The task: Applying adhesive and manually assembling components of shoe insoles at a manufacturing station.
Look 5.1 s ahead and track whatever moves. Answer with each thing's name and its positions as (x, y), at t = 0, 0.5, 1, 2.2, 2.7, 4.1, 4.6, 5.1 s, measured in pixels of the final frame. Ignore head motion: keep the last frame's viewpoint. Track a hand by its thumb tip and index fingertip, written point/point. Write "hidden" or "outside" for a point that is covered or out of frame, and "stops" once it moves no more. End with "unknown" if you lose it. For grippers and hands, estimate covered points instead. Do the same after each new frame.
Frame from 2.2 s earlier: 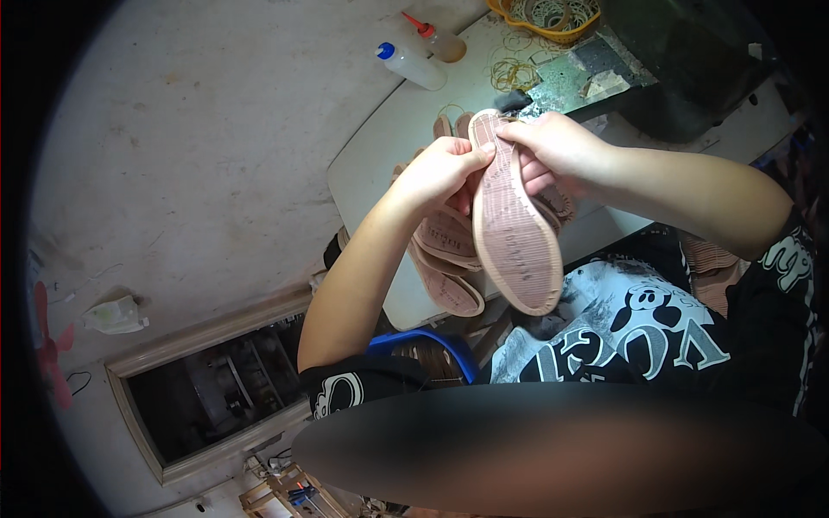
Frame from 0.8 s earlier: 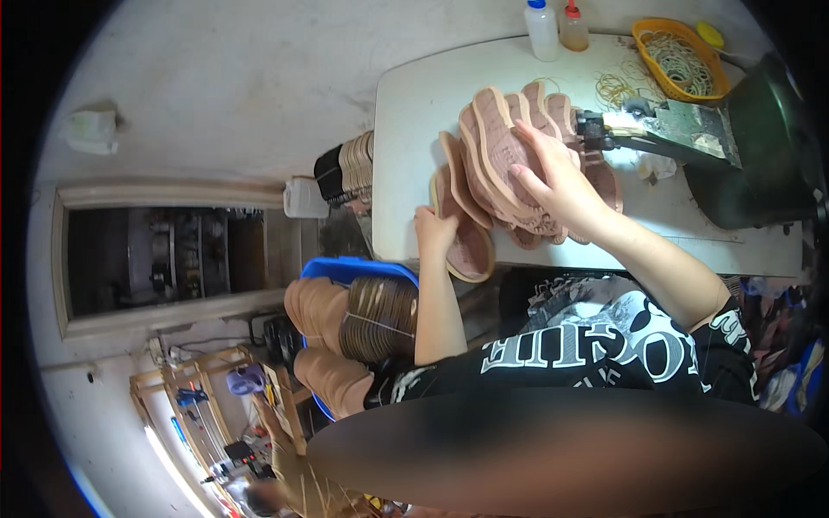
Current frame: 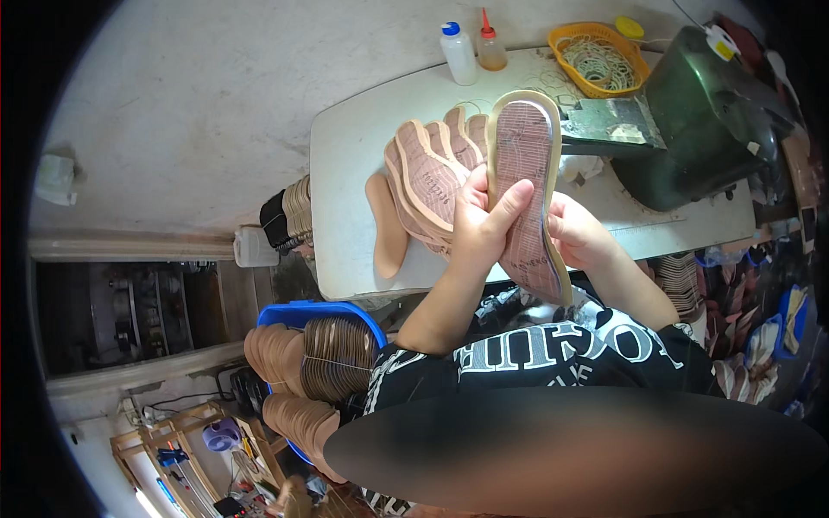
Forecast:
pink insole with yellowish-beige edging: (527, 194) (515, 162) (526, 153) (491, 142) (470, 166) (520, 140) (517, 142) (512, 149)
left hand: (523, 185)/(522, 169) (539, 148)/(499, 123) (521, 108)/(491, 105) (508, 136)/(494, 129) (504, 147)/(488, 155) (506, 108)/(476, 123) (518, 138)/(519, 118) (513, 130)/(498, 111)
right hand: (544, 196)/(515, 190) (540, 198)/(523, 197) (547, 201)/(530, 198) (533, 148)/(507, 157) (537, 138)/(514, 158) (543, 169)/(526, 185) (540, 141)/(517, 159) (537, 146)/(508, 164)

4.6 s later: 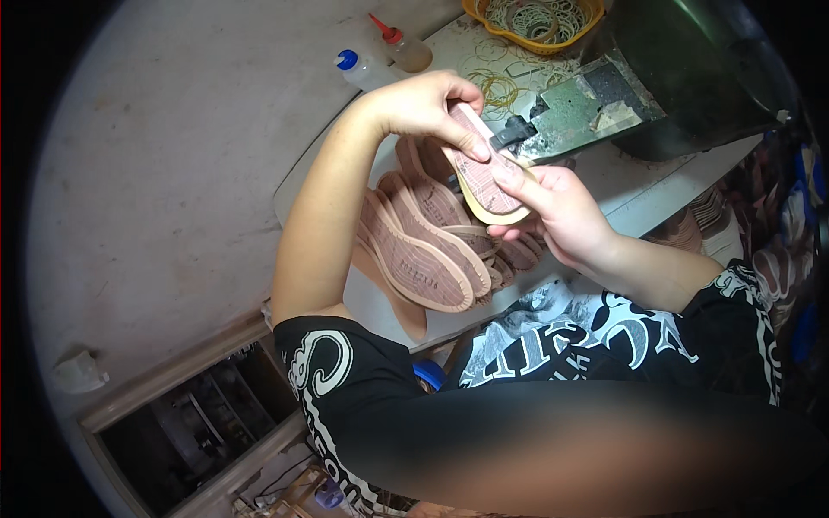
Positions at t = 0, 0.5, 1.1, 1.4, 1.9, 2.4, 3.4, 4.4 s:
pink insole with yellowish-beige edging: (479, 166) (475, 172) (434, 228) (440, 277) (526, 292) (550, 307) (509, 273) (444, 228)
left hand: (478, 159)/(470, 127) (468, 157)/(441, 137) (475, 188)/(456, 193) (466, 243)/(452, 246) (526, 282)/(515, 248) (555, 284)/(555, 256) (528, 260)/(515, 225) (472, 182)/(449, 198)
right hand: (505, 168)/(486, 194) (503, 177)/(479, 206) (505, 165)/(485, 192) (497, 240)/(495, 265) (561, 259)/(560, 244) (592, 263)/(586, 254) (546, 268)/(522, 277) (504, 175)/(480, 204)

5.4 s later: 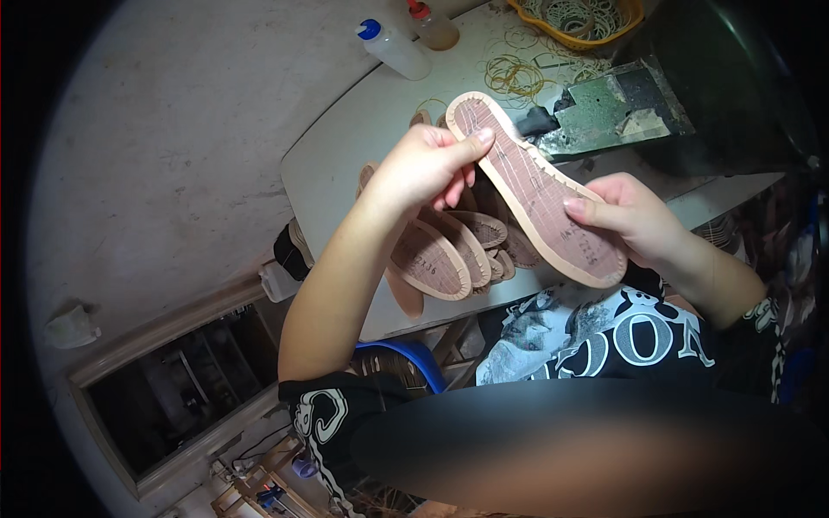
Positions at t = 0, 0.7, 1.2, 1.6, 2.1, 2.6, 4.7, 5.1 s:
pink insole with yellowish-beige edging: (536, 194) (528, 229) (549, 233) (547, 228) (543, 215) (545, 221) (522, 205) (492, 162)
left hand: (494, 134)/(467, 181) (525, 232)/(521, 207) (546, 239)/(541, 213) (556, 225)/(550, 205) (550, 211)/(545, 194) (547, 216)/(536, 201) (485, 138)/(475, 154) (456, 92)/(448, 105)
right hand: (567, 203)/(559, 225) (552, 228)/(562, 214) (566, 214)/(577, 222) (574, 227)/(571, 215) (564, 218)/(577, 209) (572, 220)/(582, 215) (552, 232)/(532, 233) (508, 188)/(492, 192)

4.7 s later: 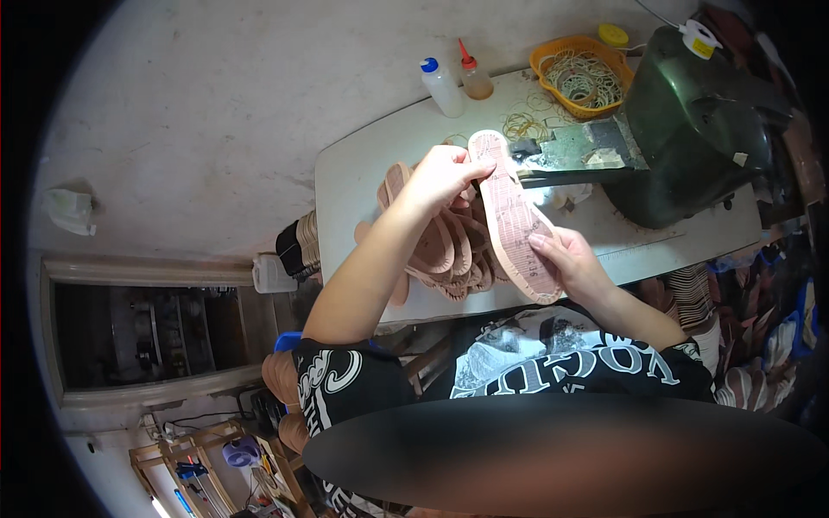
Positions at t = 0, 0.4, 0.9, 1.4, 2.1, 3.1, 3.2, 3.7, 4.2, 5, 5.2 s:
pink insole with yellowish-beige edging: (513, 218) (495, 184) (424, 218) (416, 210) hidden hidden hidden hidden hidden hidden hidden
plain tan insole: (398, 287) (398, 287) (398, 287) (349, 299) (298, 350) (318, 304) (307, 323) (319, 301) (309, 306) (306, 328) (305, 333)
bunch of pink and tan insoles: (444, 246) (444, 246) (444, 246) (444, 246) (383, 253) (403, 262) (396, 273) (404, 265) (401, 271) stops
left hand: (493, 162)/(483, 175) (479, 128)/(470, 138) (373, 260)/(364, 261) (408, 260)/(370, 260) (388, 271)/(366, 255) (411, 251)/(377, 249) (405, 261)/(358, 260) (400, 268)/(368, 244) (383, 266)/(361, 250) (388, 245)/(356, 239) (407, 223)/(358, 221)
right hand: (534, 238)/(518, 242) (504, 197)/(490, 204) (444, 240)/(438, 228) (421, 226)/(438, 163) (403, 275)/(396, 210) (423, 294)/(428, 235) (423, 295)/(425, 244) (435, 282)/(430, 233) (412, 264)/(407, 237) (418, 269)/(412, 236) (418, 274)/(411, 235)

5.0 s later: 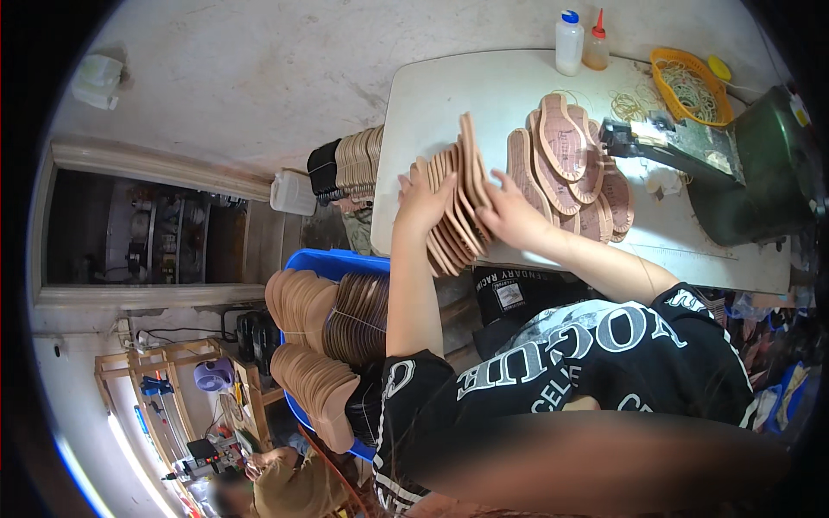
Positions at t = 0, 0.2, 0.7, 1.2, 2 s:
bunch of pink and tan insoles: (456, 205) (460, 204) (470, 203) (474, 204) (464, 200)
stack of pink insoles: (565, 149) (565, 149) (565, 149) (565, 149) (546, 145)
left hand: (454, 179)/(416, 166) (486, 160)/(426, 146) (482, 175)/(460, 148) (490, 158)/(464, 129) (517, 185)/(505, 139)
right hand: (485, 212)/(486, 177) (484, 217)/(484, 175) (514, 223)/(494, 194) (504, 216)/(496, 188) (545, 168)/(563, 155)

